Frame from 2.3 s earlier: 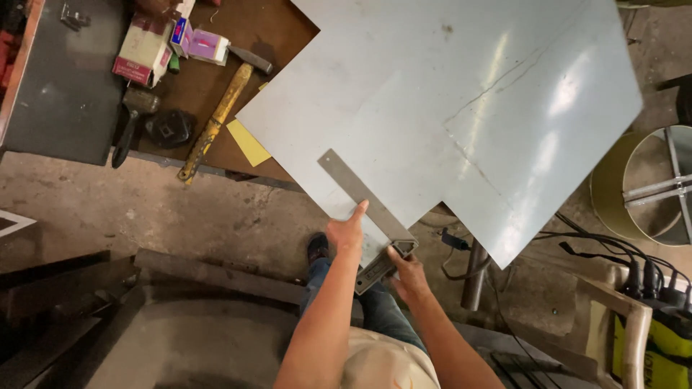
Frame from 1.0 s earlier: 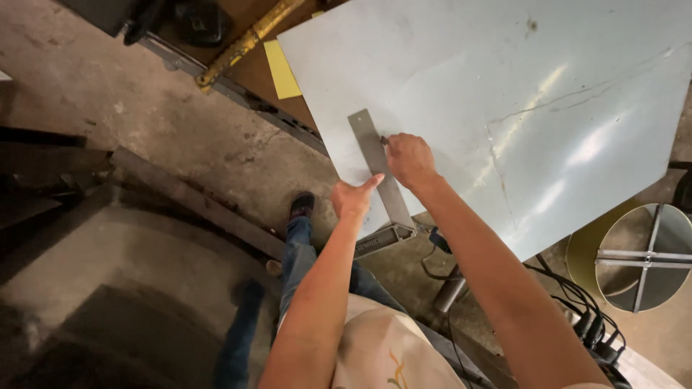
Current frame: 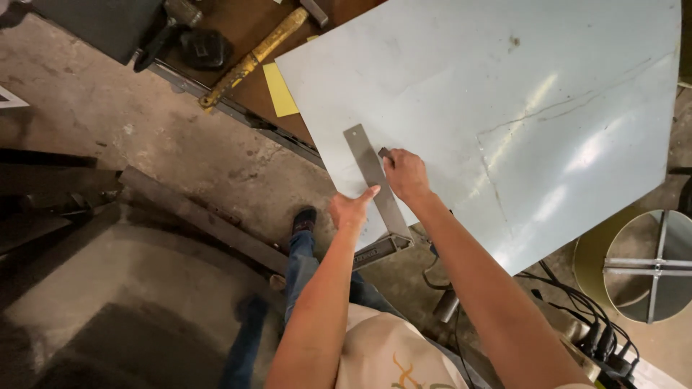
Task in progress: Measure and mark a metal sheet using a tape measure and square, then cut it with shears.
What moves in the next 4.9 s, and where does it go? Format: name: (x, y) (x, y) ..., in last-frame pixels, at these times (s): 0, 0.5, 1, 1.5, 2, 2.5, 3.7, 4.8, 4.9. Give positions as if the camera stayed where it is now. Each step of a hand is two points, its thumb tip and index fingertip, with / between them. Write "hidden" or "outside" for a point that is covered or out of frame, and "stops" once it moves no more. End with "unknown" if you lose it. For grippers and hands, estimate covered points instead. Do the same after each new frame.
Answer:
steel try square: (382, 196) (379, 193) (379, 196) (378, 193) (375, 192) (375, 195) (510, 250) (517, 239) (521, 242)
left hand: (377, 188)/(359, 190) (376, 189)/(358, 195) (374, 188)/(357, 195) (372, 186)/(354, 190) (367, 184)/(349, 201) (365, 185)/(338, 197) (251, 259)/(235, 274) (265, 247)/(249, 251) (265, 244)/(249, 248)
right hand: (386, 157)/(391, 158) (379, 159)/(383, 161) (380, 168)/(382, 164) (403, 219)/(405, 219) (400, 266)/(395, 260) (384, 239)/(378, 239) (499, 296)/(498, 291) (499, 287)/(497, 283) (504, 287)/(501, 281)

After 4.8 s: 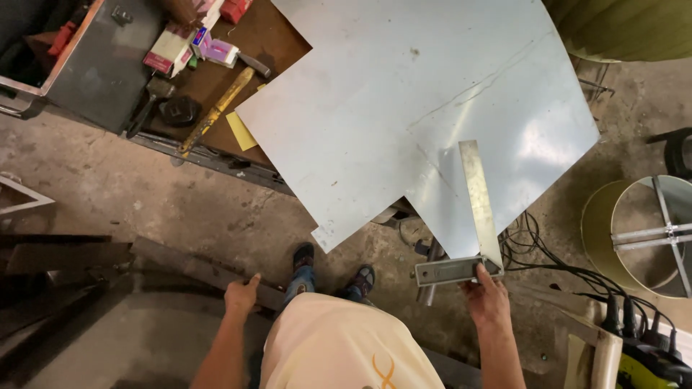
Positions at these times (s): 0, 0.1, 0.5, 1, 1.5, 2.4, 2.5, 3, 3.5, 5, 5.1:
steel try square: (482, 216) (484, 217) (535, 146) (474, 28) (453, 54) (402, 72) (405, 70) (400, 71) (397, 71) (408, 158) (402, 177)
large notched metal sheet: (405, 108) (405, 108) (405, 108) (405, 108) (405, 108) (435, 104) (438, 100) (438, 101) (380, 158) stops
left hand: (260, 275)/(247, 283) (259, 273)/(247, 280) (256, 257)/(243, 259) (334, 186)/(336, 148) (326, 186)/(323, 146) (309, 204)/(312, 220) (309, 204)/(305, 225) (309, 202)/(308, 220) (287, 225)/(315, 237) (380, 234)/(364, 212) (377, 250)/(361, 225)
right hand: (482, 268)/(481, 266) (485, 265)/(483, 261) (523, 186)/(514, 179) (468, 50)/(463, 53) (449, 101)/(448, 104) (410, 107)/(410, 108) (413, 104)/(412, 107) (410, 102)/(410, 111) (434, 110)/(435, 120) (401, 209)/(405, 212) (399, 229)/(406, 225)

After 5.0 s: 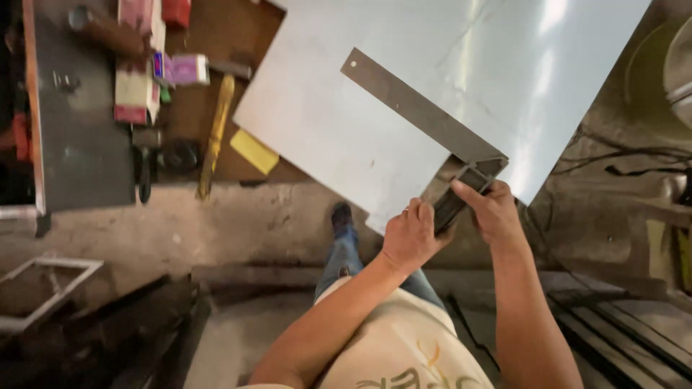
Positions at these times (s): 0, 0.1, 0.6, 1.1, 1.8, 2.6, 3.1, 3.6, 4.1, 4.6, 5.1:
steel try square: (443, 128) (446, 152) (408, 248) (390, 221) (381, 206) stops
left hand: (452, 225)/(425, 208) (458, 244)/(429, 225) (394, 245)/(409, 224) (356, 218)/(353, 229) (350, 197)/(352, 202) (359, 193)/(345, 161) (359, 195)/(346, 164) (358, 193)/(345, 161) (362, 204)/(339, 189) (383, 205)/(387, 211) (383, 205)/(389, 214)
right hand: (459, 186)/(462, 184) (468, 208)/(471, 198) (497, 256)/(481, 260) (436, 233)/(438, 225) (427, 222)/(427, 212) stops

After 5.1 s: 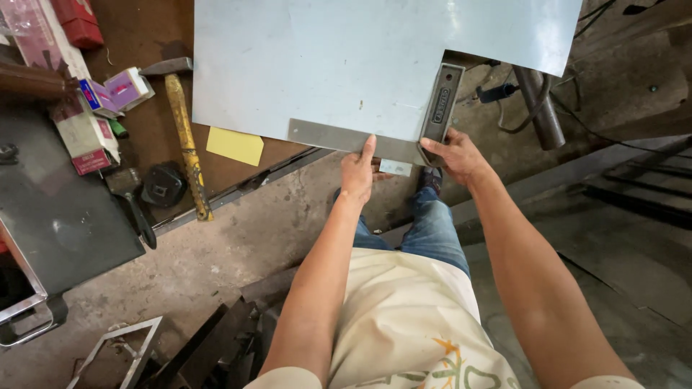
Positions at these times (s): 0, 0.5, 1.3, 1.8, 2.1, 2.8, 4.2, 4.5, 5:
steel try square: (372, 145) (369, 146) (369, 143) (365, 143) (364, 148) (332, 63) (95, 49) hidden hidden
large notched metal sheet: (360, 48) (360, 48) (360, 48) (360, 48) (360, 48) outside outside outside (279, 56)
left hand: (372, 139)/(384, 147) (371, 139)/(379, 152) (371, 137)/(383, 153) (369, 138)/(370, 143) (362, 140)/(366, 146) (352, 139)/(362, 143) (308, 141)/(316, 133) (291, 121)/(311, 116) (238, 66)/(241, 54)
right hand: (424, 141)/(423, 130) (465, 142)/(481, 139) (393, 161)/(397, 162) (455, 180)/(449, 171) (443, 128)/(438, 115) (411, 20)/(410, 15) (454, 135)/(452, 136) (488, 111)/(478, 105) outside

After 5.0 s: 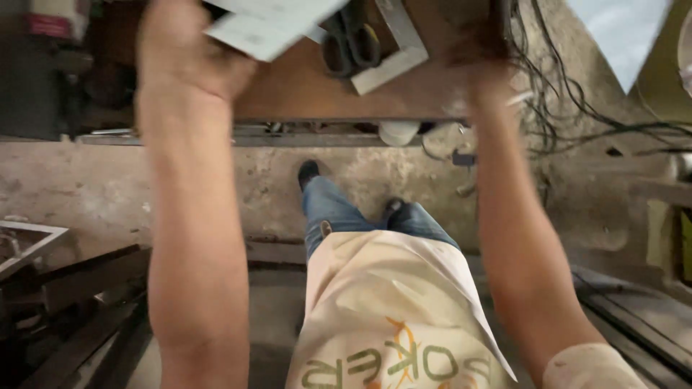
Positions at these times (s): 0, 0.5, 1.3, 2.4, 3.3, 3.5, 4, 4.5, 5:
large notched metal sheet: (283, 11) outside outside outside stops
shears with black and yellow handles: (346, 27) (380, 109) (413, 188) (381, 167) (366, 160) (365, 160) (366, 163) (401, 174) (427, 155)
small rectangular metal offcut: hidden hidden hidden (321, 133) (321, 133) (321, 133) (307, 135) (113, 7) hidden
left hand: outside (270, 49)/(290, 52) (249, 98)/(285, 102) (325, 140)/(329, 139) (321, 141)/(325, 141) (320, 141)/(323, 141) (309, 143)/(311, 142) (136, 46)/(140, 61) (336, 119)/(350, 121)
right hand: (475, 46)/(473, 27) (337, 35)/(345, 18) (441, 226)/(449, 220) (412, 198)/(409, 196) (396, 198)/(409, 196) (394, 197)/(408, 195) (402, 196)/(411, 195) (438, 200)/(433, 193) (462, 197)/(458, 189)

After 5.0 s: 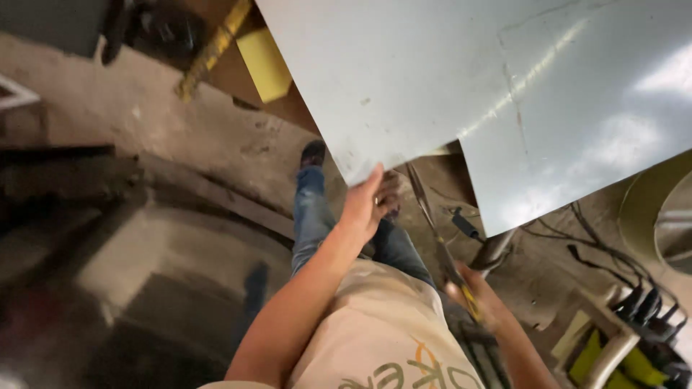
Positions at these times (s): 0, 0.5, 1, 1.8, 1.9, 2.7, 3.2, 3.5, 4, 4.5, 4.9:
large notched metal sheet: (492, 70) (488, 85) (491, 86) (495, 87) (496, 86) (502, 84) (498, 85) (497, 84) (495, 86) stops
shears with black and yellow handles: (438, 238) (433, 232) (437, 234) (431, 223) (429, 219) (422, 198) (417, 196) (410, 180) (409, 177) (410, 176) (405, 165)
left hand: (378, 170)/(388, 174) (389, 179)/(390, 178) (394, 180)/(392, 187) (385, 183)/(388, 186) (385, 183)/(387, 184) (382, 177)/(387, 181) stops
right hand: (446, 284)/(445, 270) (442, 276)/(440, 268) (446, 280)/(440, 265) (434, 268)/(444, 267) (434, 266)/(443, 265) (426, 245)/(433, 238) (420, 239)/(426, 239) (411, 225)/(418, 223) (410, 218)/(420, 219) (409, 213)/(425, 213) (402, 206)/(413, 205)

